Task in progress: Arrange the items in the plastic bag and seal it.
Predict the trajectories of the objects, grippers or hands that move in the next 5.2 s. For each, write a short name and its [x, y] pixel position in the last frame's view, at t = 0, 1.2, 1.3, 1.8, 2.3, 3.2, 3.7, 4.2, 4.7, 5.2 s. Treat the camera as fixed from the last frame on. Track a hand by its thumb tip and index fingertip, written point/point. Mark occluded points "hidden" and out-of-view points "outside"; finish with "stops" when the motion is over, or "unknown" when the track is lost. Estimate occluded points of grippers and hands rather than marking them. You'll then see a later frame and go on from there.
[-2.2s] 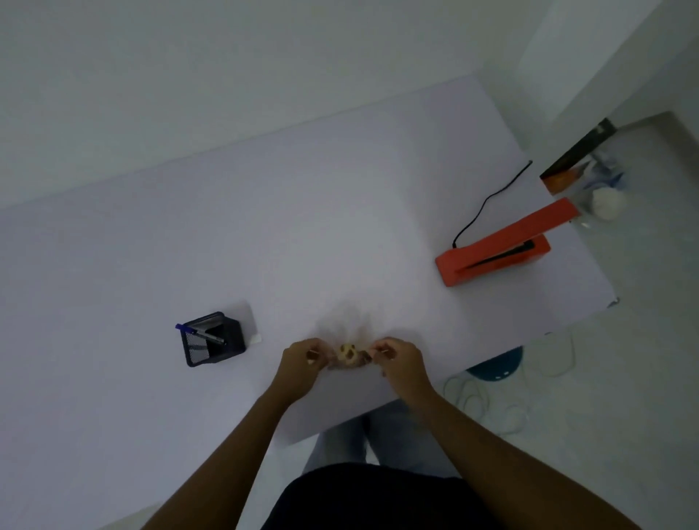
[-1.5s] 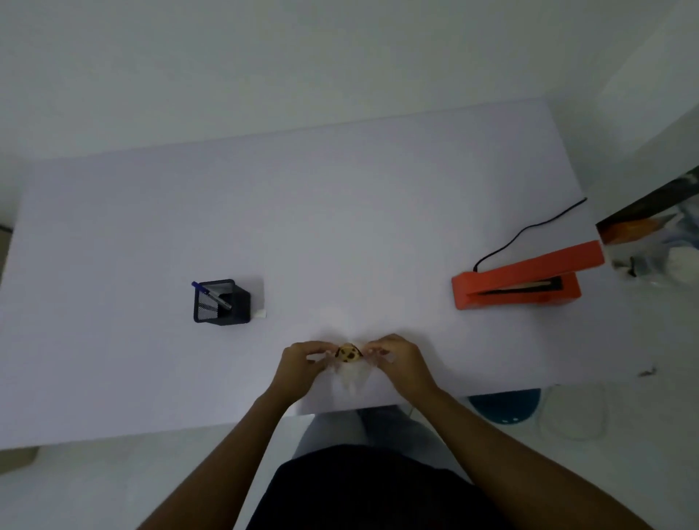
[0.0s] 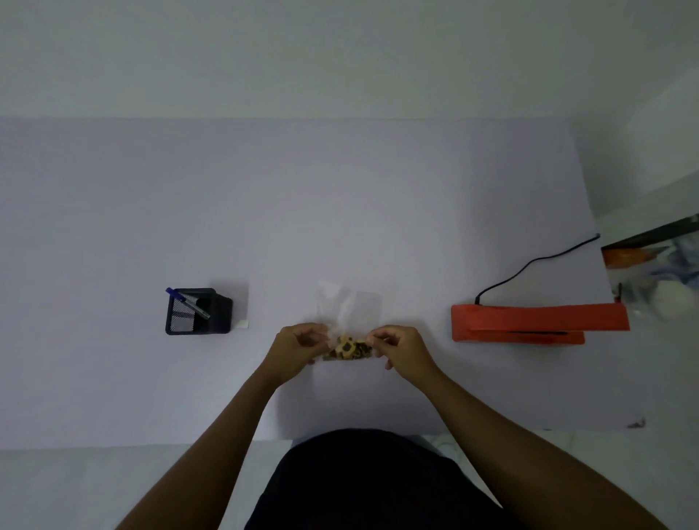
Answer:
clear plastic bag of snacks: [348, 332] [348, 328] [349, 326] [348, 320] [343, 327] [339, 340] [342, 345] [346, 340] [338, 338] [339, 328]
left hand: [333, 344]/[330, 332] [328, 329]/[334, 329] [328, 325]/[334, 326] [328, 323]/[335, 325] [321, 328]/[329, 331] [320, 331]/[314, 343] [314, 350]/[324, 343] [359, 366]/[341, 344] [372, 381]/[349, 338] [374, 382]/[350, 337]
right hand: [371, 339]/[368, 340] [366, 333]/[359, 334] [366, 329]/[361, 330] [355, 326]/[354, 325] [359, 329]/[356, 333] [353, 350]/[359, 355] [351, 347]/[361, 360] [376, 326]/[372, 352] [353, 306]/[342, 326] [366, 269]/[353, 277]

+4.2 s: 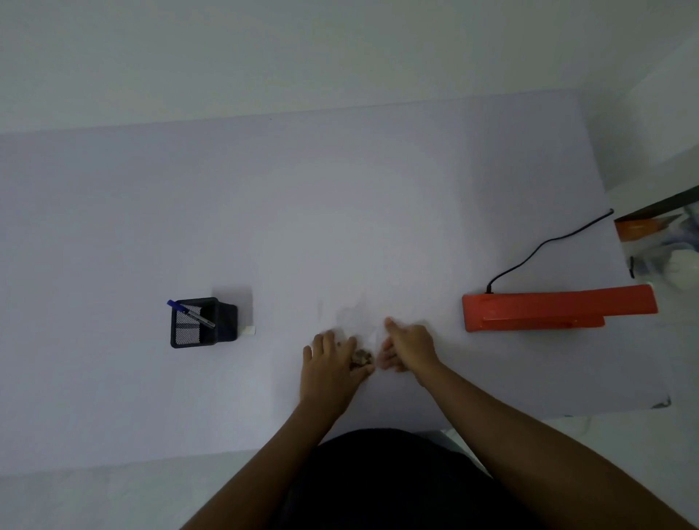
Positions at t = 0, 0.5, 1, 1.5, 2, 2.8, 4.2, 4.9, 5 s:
clear plastic bag of snacks: [356, 339] [347, 337] [347, 327] [348, 333] [346, 328] [346, 328] [344, 332] [353, 353] [368, 353]
left hand: [371, 365]/[351, 343] [385, 379]/[358, 336] [388, 380]/[360, 335] [390, 382]/[360, 336] [389, 379]/[360, 336] [385, 379]/[360, 335] [383, 382]/[359, 337] [346, 341]/[321, 317] [357, 338]/[347, 318]
right hand: [385, 322]/[383, 349] [360, 303]/[350, 324] [371, 265]/[358, 273] [345, 295]/[332, 313] [341, 268]/[328, 283] [343, 260]/[330, 272] [349, 323]/[359, 317] [368, 344]/[375, 334] [382, 354]/[388, 345]

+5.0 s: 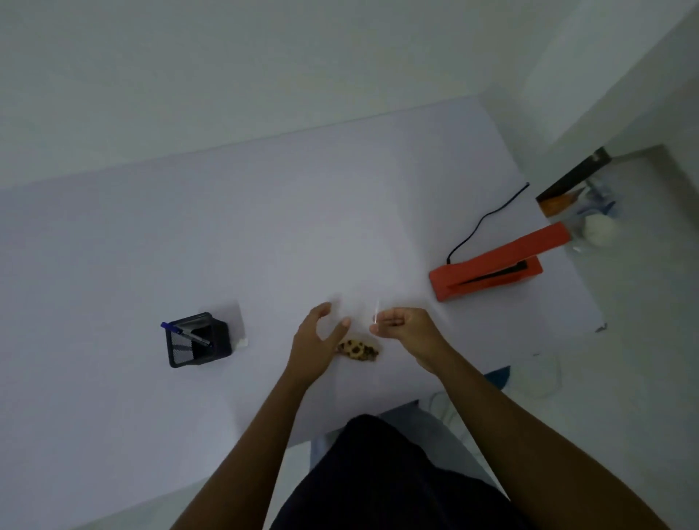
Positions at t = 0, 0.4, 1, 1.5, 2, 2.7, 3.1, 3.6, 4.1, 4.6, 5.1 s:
clear plastic bag of snacks: [358, 333] [458, 325] [519, 307] [503, 307] stops
left hand: [346, 320]/[333, 308] [439, 314]/[445, 315] [497, 295]/[506, 301] [472, 286]/[474, 293] [470, 287]/[474, 292] [473, 285]/[474, 292] [473, 286]/[480, 293] [476, 282]/[480, 292] [473, 283]/[476, 290] stops
right hand: [371, 331]/[374, 322] [473, 324]/[473, 317] [537, 286]/[531, 297] [512, 281]/[507, 289] [512, 279]/[507, 287] [512, 276]/[509, 284] [512, 274]/[510, 286] [511, 276]/[510, 289] [512, 275]/[512, 285] [510, 276]/[508, 288] [519, 268]/[518, 289]

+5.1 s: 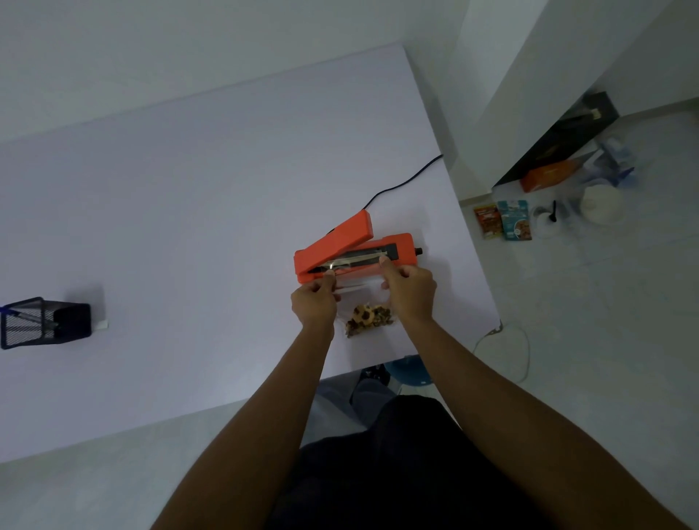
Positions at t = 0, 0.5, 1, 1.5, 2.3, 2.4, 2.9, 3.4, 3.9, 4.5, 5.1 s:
left hand: [328, 275]/[334, 281] [328, 273]/[334, 283] [328, 272]/[335, 283] [328, 271]/[336, 286] [330, 273]/[336, 285] [329, 274]/[335, 285] [330, 274]/[335, 288] [330, 274]/[334, 286] [331, 272]/[333, 284] [327, 275]/[331, 277] [337, 264]/[342, 261]
right hand: [385, 259]/[386, 282] [371, 204]/[375, 213] [404, 227]/[407, 237] [409, 237]/[410, 251] [411, 242]/[416, 256] [411, 241]/[415, 256] [409, 241]/[412, 245] [409, 243]/[413, 242] [390, 227]/[393, 217] [395, 253]/[400, 235] [397, 265]/[404, 241]

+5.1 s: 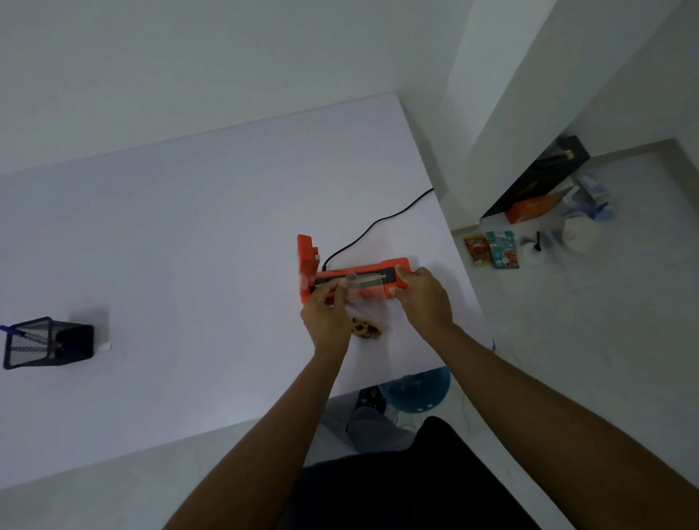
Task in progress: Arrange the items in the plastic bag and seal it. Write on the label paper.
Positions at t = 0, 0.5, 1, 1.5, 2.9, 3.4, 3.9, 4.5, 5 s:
clear plastic bag of snacks: [363, 309] [343, 301] [203, 345] [162, 341] [164, 332] stops
black mesh pen holder: [49, 343] [49, 343] [49, 343] [49, 343] [39, 347] [5, 328] stops
blue marker pen: [24, 334] [24, 334] [24, 334] [24, 334] [27, 336] [3, 320] outside outside [72, 337]
small blue pen cap: hidden hidden hidden hidden hidden [26, 290] outside outside [30, 370]
left hand: [341, 285]/[345, 283] [316, 294]/[325, 293] [162, 321]/[181, 318] [156, 349]/[154, 334] [11, 351]/[19, 364] outside outside outside [30, 370]/[29, 380]
right hand: [395, 287]/[402, 265] [392, 317]/[382, 293] [239, 343]/[233, 341] [189, 336]/[182, 335] [29, 339]/[45, 338] [18, 308]/[15, 310] outside [44, 308]/[31, 322] [69, 332]/[61, 339]

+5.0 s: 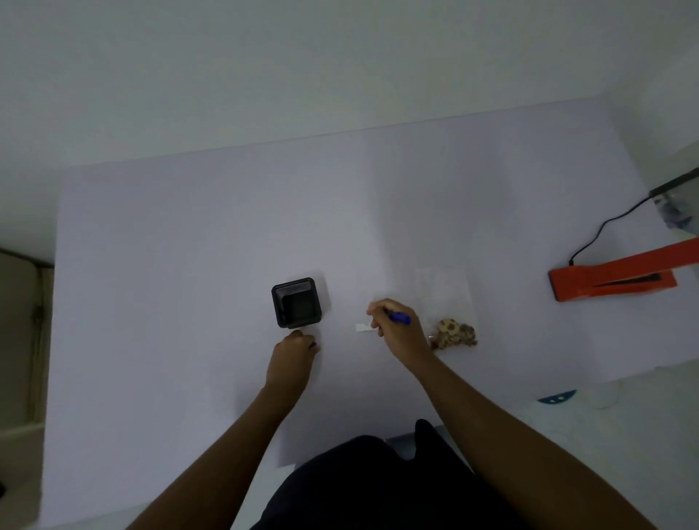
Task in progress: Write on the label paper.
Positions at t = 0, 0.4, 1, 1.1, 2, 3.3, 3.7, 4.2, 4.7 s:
blue marker pen: [391, 315] [396, 323] [402, 320] [405, 319] [374, 331] [384, 337] stops
left hand: [314, 345]/[309, 355] [311, 347]/[307, 354] [326, 347]/[318, 333] [344, 343]/[339, 329] [360, 338]/[362, 337] [363, 334]/[355, 338] stops
right hand: [376, 310]/[369, 317] [380, 320]/[372, 325] [388, 316]/[379, 320] [392, 311]/[383, 316] [378, 333]/[367, 316] [367, 317]/[364, 335] [366, 325]/[369, 348] stops

